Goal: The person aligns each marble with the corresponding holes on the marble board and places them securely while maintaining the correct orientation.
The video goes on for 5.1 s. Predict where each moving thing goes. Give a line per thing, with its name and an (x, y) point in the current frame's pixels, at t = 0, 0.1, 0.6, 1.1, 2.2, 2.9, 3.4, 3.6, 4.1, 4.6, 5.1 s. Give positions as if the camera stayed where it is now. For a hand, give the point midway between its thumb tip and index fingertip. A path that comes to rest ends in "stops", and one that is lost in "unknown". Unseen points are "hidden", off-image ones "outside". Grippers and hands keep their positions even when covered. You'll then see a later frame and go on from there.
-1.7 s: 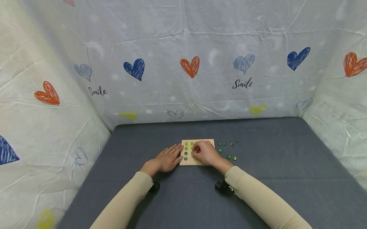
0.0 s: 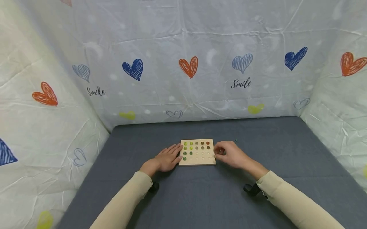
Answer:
dark green glass marble: (236, 141) hidden hidden hidden (236, 140) (236, 140) (236, 142) (235, 143) (233, 144) (228, 146) (220, 148)
right hand: (202, 153) (205, 152) (216, 149) (222, 145) (223, 139) (223, 140) (223, 142) (223, 143) (220, 145) (216, 147) (208, 148)

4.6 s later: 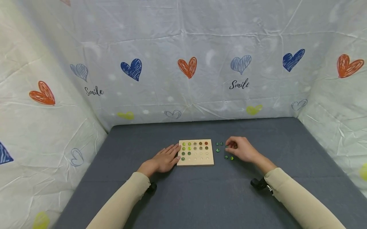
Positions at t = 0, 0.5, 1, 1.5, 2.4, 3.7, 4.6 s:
dark green glass marble: (226, 146) (219, 148) (212, 149) (205, 150) (196, 155) (189, 158) (189, 159)
right hand: (214, 147) (207, 149) (199, 150) (192, 151) (184, 156) (177, 157) (191, 157)

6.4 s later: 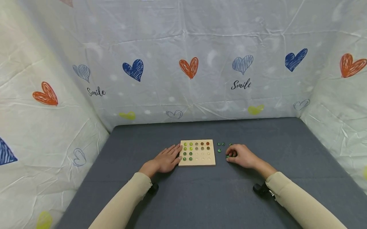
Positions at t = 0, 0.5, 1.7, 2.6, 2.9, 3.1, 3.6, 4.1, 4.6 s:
green glass marble: (228, 156) (227, 157) (221, 152) (211, 152) (208, 153) (206, 153) (201, 153) (198, 153) (197, 153)
right hand: (214, 156) (214, 156) (208, 153) (199, 153) (195, 154) (193, 153) (189, 153) (186, 153) (186, 152)

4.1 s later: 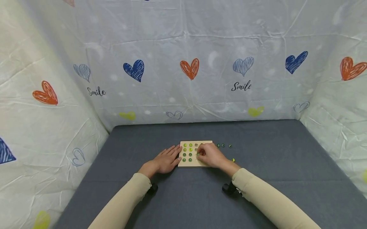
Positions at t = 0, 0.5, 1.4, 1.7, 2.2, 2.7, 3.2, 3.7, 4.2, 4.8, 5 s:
right hand: (186, 154) (185, 153) (186, 154) (189, 156) (200, 155) (210, 152) (207, 151) stops

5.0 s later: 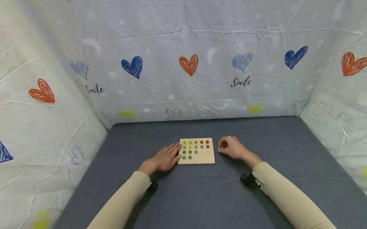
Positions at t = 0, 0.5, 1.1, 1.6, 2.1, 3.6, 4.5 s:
bright green glass marble: (219, 149) (220, 148) (219, 148) (215, 149) (210, 152) (197, 156) (196, 157)
right hand: (207, 148) (207, 147) (206, 148) (202, 150) (198, 152) (185, 156) (185, 155)

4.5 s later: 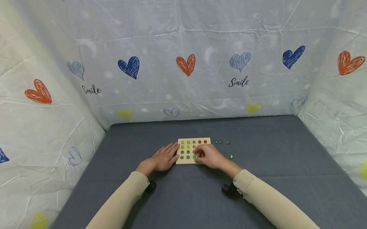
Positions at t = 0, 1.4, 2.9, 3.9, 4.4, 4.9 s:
dark green glass marble: (221, 142) hidden (221, 144) (221, 148) (216, 148) (210, 149)
right hand: (183, 155) (208, 147) (208, 145) (209, 147) (203, 148) (198, 149)

